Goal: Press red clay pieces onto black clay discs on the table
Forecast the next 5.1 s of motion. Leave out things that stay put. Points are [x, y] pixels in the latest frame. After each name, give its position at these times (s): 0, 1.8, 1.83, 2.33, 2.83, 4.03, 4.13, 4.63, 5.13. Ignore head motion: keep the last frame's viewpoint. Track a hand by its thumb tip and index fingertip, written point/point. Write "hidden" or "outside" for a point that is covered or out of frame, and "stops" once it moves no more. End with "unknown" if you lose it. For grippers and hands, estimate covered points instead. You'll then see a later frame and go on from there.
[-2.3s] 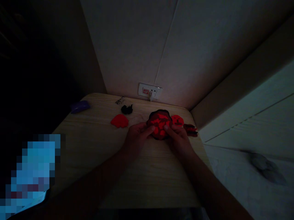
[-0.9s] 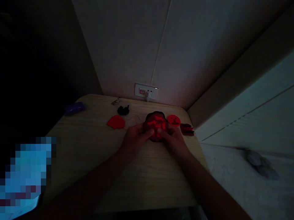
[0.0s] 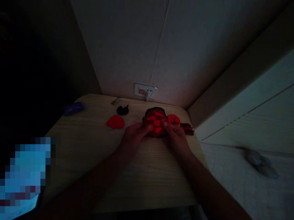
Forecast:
left hand: [152, 125]/[152, 125] [151, 124]/[152, 127] [151, 125]/[152, 126] [157, 131]/[155, 127] [154, 129]/[153, 127] [158, 132]/[155, 128] [158, 133]/[155, 127] [155, 130]/[152, 125] [156, 132]/[152, 126]

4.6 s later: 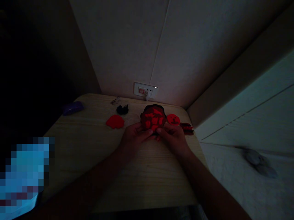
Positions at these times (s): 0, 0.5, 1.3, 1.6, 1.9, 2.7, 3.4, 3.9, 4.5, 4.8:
black clay disc with red patches: [153, 119] [154, 120] [152, 118] [152, 119] [151, 120] [151, 120] [152, 124] [153, 123] [151, 122] [138, 119]
left hand: [155, 130]/[152, 124] [156, 131]/[152, 125] [151, 125]/[149, 123] [150, 123]/[149, 122] [148, 123]/[147, 122] [146, 122]/[145, 121] [148, 124]/[146, 124] [143, 121]/[143, 120] [121, 108]/[121, 106] [120, 107]/[119, 103]
right hand: [156, 130]/[156, 135] [153, 135]/[156, 134] [156, 129]/[155, 128] [156, 129]/[155, 128] [155, 130]/[155, 131] [156, 129]/[155, 127] [162, 125]/[162, 123] [163, 123]/[165, 126] [161, 122]/[162, 122] [147, 118]/[149, 119]

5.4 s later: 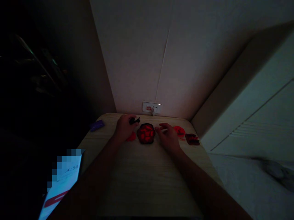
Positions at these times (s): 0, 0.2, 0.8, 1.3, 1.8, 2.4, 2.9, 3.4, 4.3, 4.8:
lump of black clay: [134, 121] [153, 128] hidden hidden hidden [142, 125] hidden hidden [143, 131] hidden
left hand: [139, 124]/[138, 118] [157, 132]/[157, 122] [145, 117]/[150, 112] [136, 120]/[148, 114] [134, 104]/[145, 99] [130, 108]/[146, 108] [130, 115]/[145, 113] [130, 119]/[141, 114] [129, 118]/[145, 114] [131, 120]/[141, 112]
right hand: [156, 127]/[158, 125] [164, 120]/[159, 116] [142, 125]/[141, 112] [139, 118]/[135, 109] [138, 113]/[137, 99] [156, 105]/[144, 98] [132, 125]/[132, 110] [128, 128]/[130, 113] [153, 111]/[143, 102] [131, 129]/[133, 114]

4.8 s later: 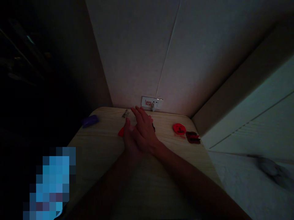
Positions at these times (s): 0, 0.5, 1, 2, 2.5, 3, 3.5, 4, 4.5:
lump of black clay: hidden hidden hidden hidden hidden hidden [145, 129] [156, 125] [147, 122]
right hand: [129, 127]/[131, 109] [124, 130]/[128, 111] [128, 127]/[129, 111] [131, 122]/[133, 105] [119, 137]/[124, 113] [126, 131]/[128, 111] [148, 113]/[138, 102] [167, 101]/[151, 96] [148, 116]/[150, 120]

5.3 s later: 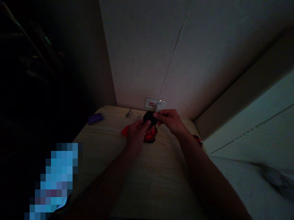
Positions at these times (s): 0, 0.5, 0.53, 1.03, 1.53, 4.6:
lump of black clay: [150, 119] [162, 123] [163, 123] hidden hidden hidden
left hand: [151, 120]/[149, 121] [154, 120]/[155, 122] [152, 119]/[155, 121] [160, 121]/[171, 125] [155, 114]/[169, 121] unknown
right hand: [153, 115]/[154, 118] [162, 124]/[162, 126] [162, 125]/[162, 126] [153, 131]/[147, 121] [153, 126]/[144, 123] [158, 129]/[151, 124]

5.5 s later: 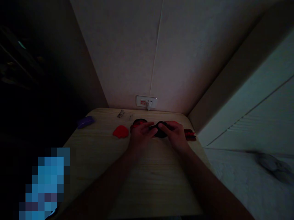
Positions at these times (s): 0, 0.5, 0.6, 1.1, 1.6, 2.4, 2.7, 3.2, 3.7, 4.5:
lump of black clay: [160, 130] [157, 131] [156, 130] [154, 132] [156, 132] [155, 128] [155, 132] [154, 130] [151, 128] [152, 126]
left hand: [158, 129]/[155, 124] [157, 128]/[157, 127] [156, 127]/[156, 127] [152, 126]/[152, 132] [159, 130]/[156, 132] [158, 129]/[156, 130] [150, 123]/[154, 129] [156, 130]/[155, 127] [153, 129]/[152, 125] [153, 126]/[153, 123]
right hand: [158, 126]/[158, 127] [161, 123]/[159, 125] [161, 123]/[159, 124] [157, 125]/[156, 128] [157, 125]/[156, 128] [156, 127]/[155, 124] [160, 131]/[155, 127] [157, 128]/[157, 127] [157, 133]/[150, 126] [156, 127]/[154, 126]

